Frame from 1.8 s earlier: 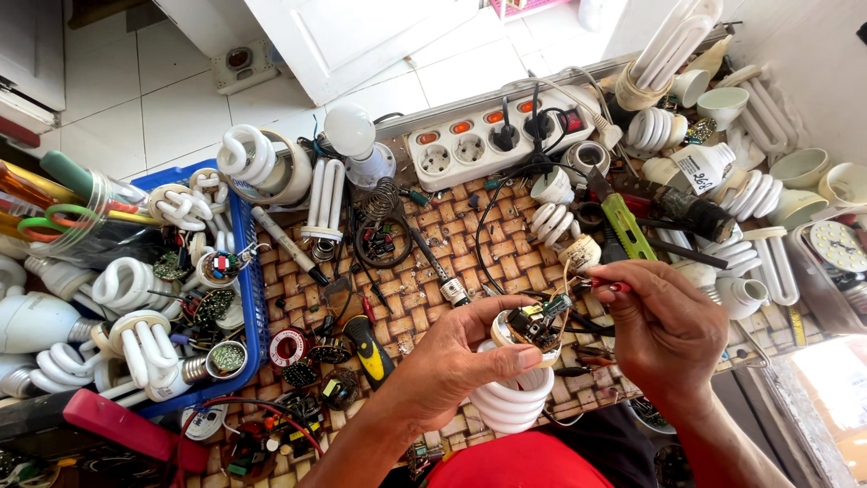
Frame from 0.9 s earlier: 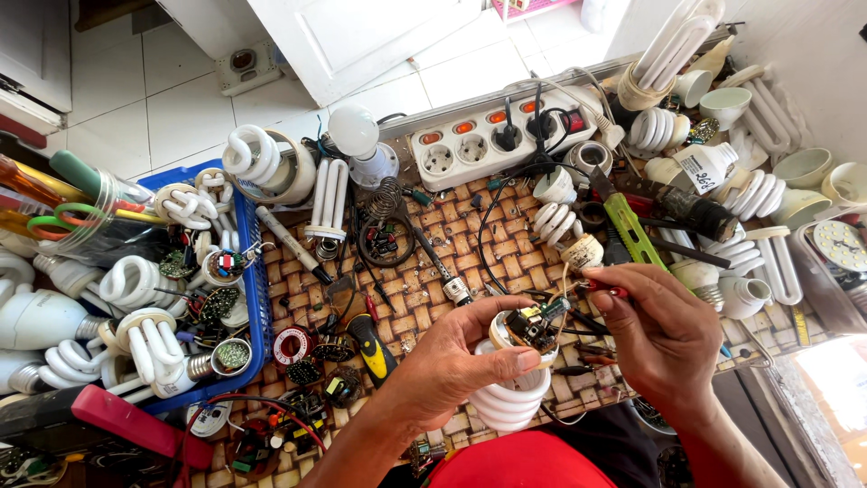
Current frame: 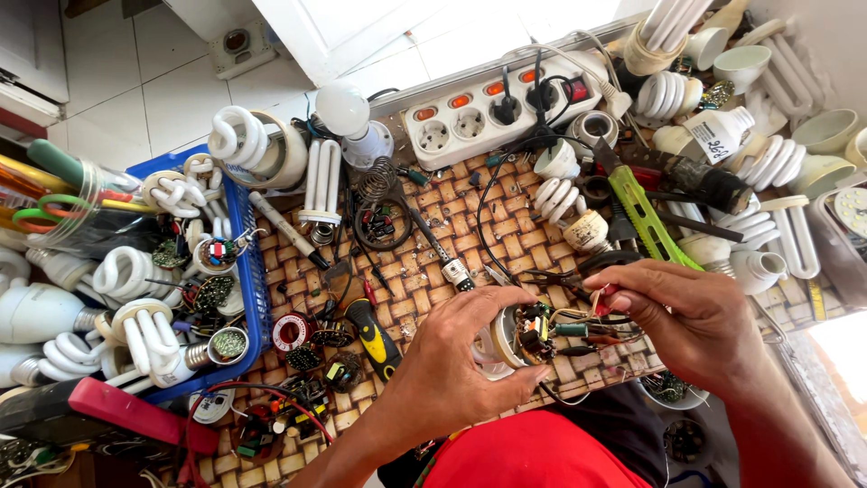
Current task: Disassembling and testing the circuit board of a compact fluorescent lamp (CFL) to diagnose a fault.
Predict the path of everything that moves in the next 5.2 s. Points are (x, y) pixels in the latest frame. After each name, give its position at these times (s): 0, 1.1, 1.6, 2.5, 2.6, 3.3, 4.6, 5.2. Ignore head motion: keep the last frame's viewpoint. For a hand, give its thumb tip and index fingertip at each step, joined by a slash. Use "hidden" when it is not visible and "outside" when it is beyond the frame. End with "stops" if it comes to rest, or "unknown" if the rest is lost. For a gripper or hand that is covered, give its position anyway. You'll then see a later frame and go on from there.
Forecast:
spiral CFL bulb with exposed circuit board: (509, 338) (538, 345) (540, 333) (704, 95) (700, 94) (686, 108) (664, 102) (664, 102)
red alligator clip test lead: (603, 298) (614, 304) (615, 297) (766, 89) (755, 96) (697, 197) (650, 203) (644, 205)
left hand: (542, 373)/(536, 300) (555, 377)/(549, 303) (557, 358)/(548, 287) (698, 143)/(690, 55) (692, 143)/(692, 61) (645, 174)/(696, 114) (639, 202)/(640, 208) (586, 164)/(583, 161)
right hand: (615, 298)/(598, 283) (627, 296)/(607, 291) (623, 294)/(602, 270) (760, 125)/(764, 92) (746, 130)/(754, 100) (693, 217)/(695, 192) (663, 224)/(645, 212) (664, 219)/(668, 204)

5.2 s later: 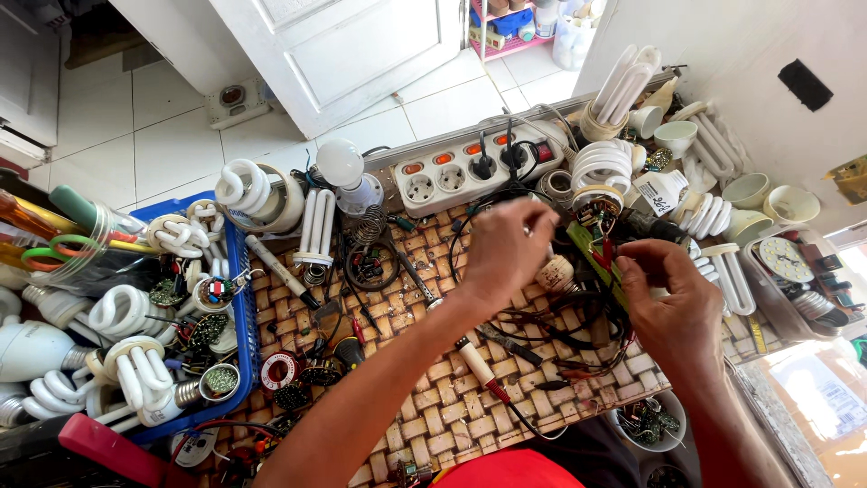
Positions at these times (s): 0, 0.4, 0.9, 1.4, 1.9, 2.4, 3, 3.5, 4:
black power plug with cord: (513, 188) (515, 183) (527, 180) (531, 189) (478, 197) (442, 166) (451, 172) (473, 153) (458, 144)
left hand: (556, 217)/(553, 214) (507, 201)/(516, 200) (506, 189)/(517, 176) (578, 242)/(565, 256) (451, 183)/(450, 175) (442, 153)/(445, 155) (452, 156)/(457, 155) (442, 179)/(438, 174) (418, 191)/(398, 151)
right hand: (623, 264)/(626, 252) (593, 219)/(589, 208) (535, 189)/(549, 197) (530, 193)/(532, 203) (614, 254)/(610, 234) (550, 304)/(546, 284) (528, 236)/(514, 219) (470, 169)/(464, 164) (443, 156)/(451, 152)

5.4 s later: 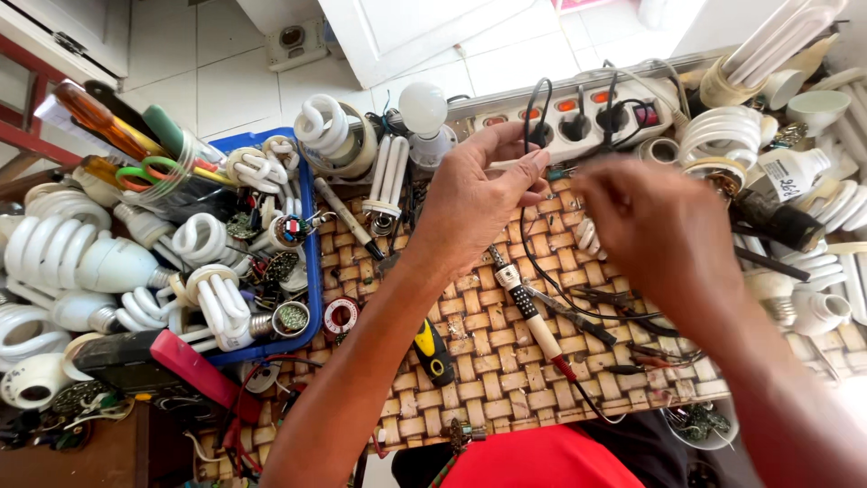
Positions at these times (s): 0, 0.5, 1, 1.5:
left hand: (548, 158)/(547, 131) (560, 163)/(556, 139) (571, 155)/(575, 139) (552, 186)/(503, 129)
right hand: (581, 185)/(576, 182) (518, 327)/(541, 300) (517, 330)/(530, 311) (537, 343)/(556, 326)

